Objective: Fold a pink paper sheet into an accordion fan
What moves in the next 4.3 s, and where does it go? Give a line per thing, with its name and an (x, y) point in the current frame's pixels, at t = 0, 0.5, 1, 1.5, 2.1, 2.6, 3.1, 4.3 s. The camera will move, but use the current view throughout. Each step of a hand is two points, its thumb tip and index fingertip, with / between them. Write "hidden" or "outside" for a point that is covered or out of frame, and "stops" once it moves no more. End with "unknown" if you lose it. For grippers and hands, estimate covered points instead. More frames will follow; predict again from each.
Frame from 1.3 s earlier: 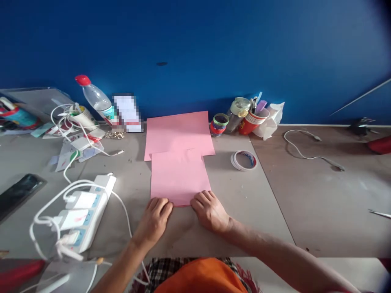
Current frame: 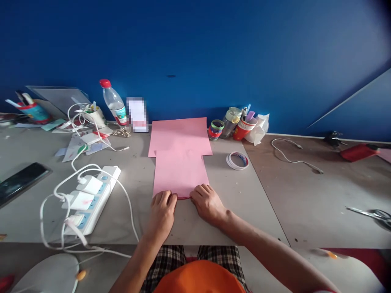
pink paper sheet: (181, 174) (188, 183) stops
left hand: (173, 201)/(177, 197) (178, 209)/(181, 213) (180, 204)/(183, 210) (179, 205)/(183, 209) (183, 212)/(187, 213) (179, 218)/(187, 210) stops
right hand: (194, 197)/(195, 201) (201, 208)/(200, 212) (204, 205)/(201, 207) (205, 204)/(202, 206) (203, 206)/(202, 210) (211, 214)/(203, 211) (217, 217)/(207, 210) (237, 219)/(220, 209)

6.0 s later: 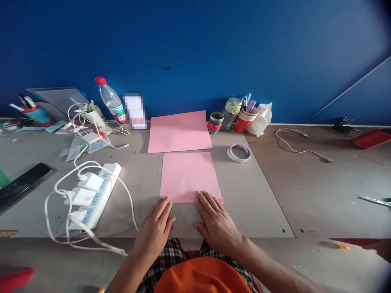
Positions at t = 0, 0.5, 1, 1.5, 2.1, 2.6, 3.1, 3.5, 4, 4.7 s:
pink paper sheet: (189, 177) (189, 177) (189, 177) (190, 177) (189, 177) (185, 182) (184, 194) (197, 274) (190, 225) (191, 231)
left hand: (173, 216)/(175, 199) (171, 212)/(171, 202) (186, 212)/(187, 202) (183, 210)/(187, 202) (179, 203)/(183, 204) (178, 201)/(180, 206) (175, 214)/(180, 221) (171, 253)/(172, 256) (173, 203)/(176, 207) (174, 200)/(178, 205)
right hand: (197, 222)/(195, 199) (198, 222)/(195, 199) (198, 222)/(195, 199) (224, 205)/(213, 194) (204, 201)/(204, 205) (202, 204)/(200, 203) (208, 209)/(209, 218) (232, 251)/(231, 274) (204, 201)/(201, 204) (201, 198)/(202, 202)

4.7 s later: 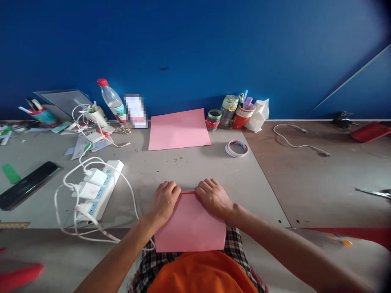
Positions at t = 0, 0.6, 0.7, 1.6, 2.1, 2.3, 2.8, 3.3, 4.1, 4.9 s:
left hand: (174, 193)/(177, 198) (175, 197)/(177, 203) (174, 198)/(178, 203) (171, 208)/(178, 194) (165, 209)/(174, 197) (161, 210)/(171, 198) (160, 210)/(170, 198) (165, 208)/(166, 198) (173, 196)/(180, 198) (173, 196)/(179, 199)
right hand: (199, 191)/(200, 195) (198, 194)/(202, 199) (198, 195)/(202, 200) (207, 197)/(201, 198) (213, 198)/(205, 198) (216, 198)/(207, 197) (222, 197)/(211, 195) (223, 197)/(212, 195) (224, 197)/(216, 200) (204, 195)/(201, 196)

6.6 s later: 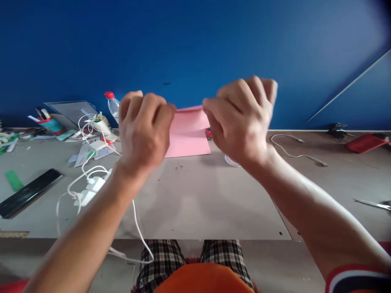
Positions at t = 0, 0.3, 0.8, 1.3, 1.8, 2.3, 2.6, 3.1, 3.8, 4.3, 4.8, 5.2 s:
pink paper sheet: (188, 118) (186, 182) (184, 185) stops
left hand: (167, 119)/(170, 118) (177, 200)/(180, 202) (178, 213)/(182, 212) (180, 210)/(183, 213) (180, 208)/(182, 212) (181, 207)/(183, 212) (182, 205)/(182, 210) (182, 204)/(182, 208) (182, 218)/(186, 211) (177, 223)/(185, 210) (176, 222)/(184, 211) (161, 221)/(171, 208)
right hand: (207, 115)/(201, 117) (199, 199)/(198, 202) (197, 212)/(197, 214) (195, 210)/(196, 214) (194, 208)/(195, 212) (197, 208)/(195, 211) (198, 206)/(195, 208) (195, 205)/(193, 205) (196, 218)/(195, 213) (194, 221)/(187, 209) (203, 222)/(195, 210) (212, 222)/(201, 211)

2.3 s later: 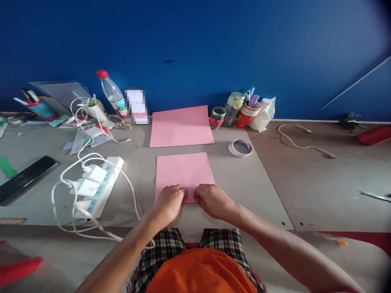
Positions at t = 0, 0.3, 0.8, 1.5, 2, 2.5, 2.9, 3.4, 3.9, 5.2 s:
pink paper sheet: (184, 177) (184, 176) (184, 175) (186, 175) (186, 176) (186, 176) (187, 176) (186, 175) (188, 176) (191, 209)
left hand: (183, 197)/(185, 201) (184, 195)/(184, 200) (184, 194)/(184, 198) (184, 208)/(188, 201) (179, 213)/(187, 200) (178, 212)/(186, 200) (162, 211)/(173, 198) (162, 210)/(172, 197) (167, 207)/(172, 199) (177, 215)/(183, 214)
right hand: (200, 198)/(197, 201) (201, 196)/(197, 199) (198, 196)/(196, 195) (199, 209)/(197, 203) (197, 211)/(189, 199) (206, 212)/(197, 200) (215, 213)/(204, 201) (228, 213)/(215, 202) (236, 205)/(222, 200) (222, 212)/(222, 217)

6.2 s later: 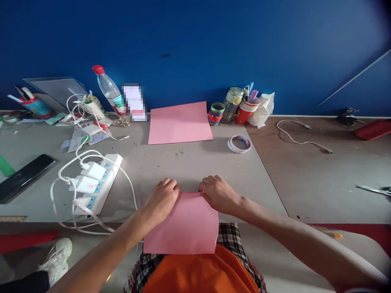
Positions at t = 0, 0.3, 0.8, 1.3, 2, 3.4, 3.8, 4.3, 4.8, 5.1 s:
left hand: (173, 193)/(177, 198) (169, 193)/(175, 199) (173, 196)/(177, 202) (169, 205)/(178, 197) (161, 210)/(170, 197) (159, 210)/(168, 197) (159, 209)/(168, 197) (158, 210)/(169, 196) (168, 195)/(172, 194) (165, 196)/(171, 196)
right hand: (203, 192)/(203, 193) (204, 191)/(204, 196) (203, 196)/(204, 200) (207, 199)/(205, 202) (216, 200)/(209, 197) (176, 219)/(178, 192) (197, 212)/(198, 191) (215, 210)/(214, 189) (216, 209)/(213, 189) (217, 198)/(212, 183)

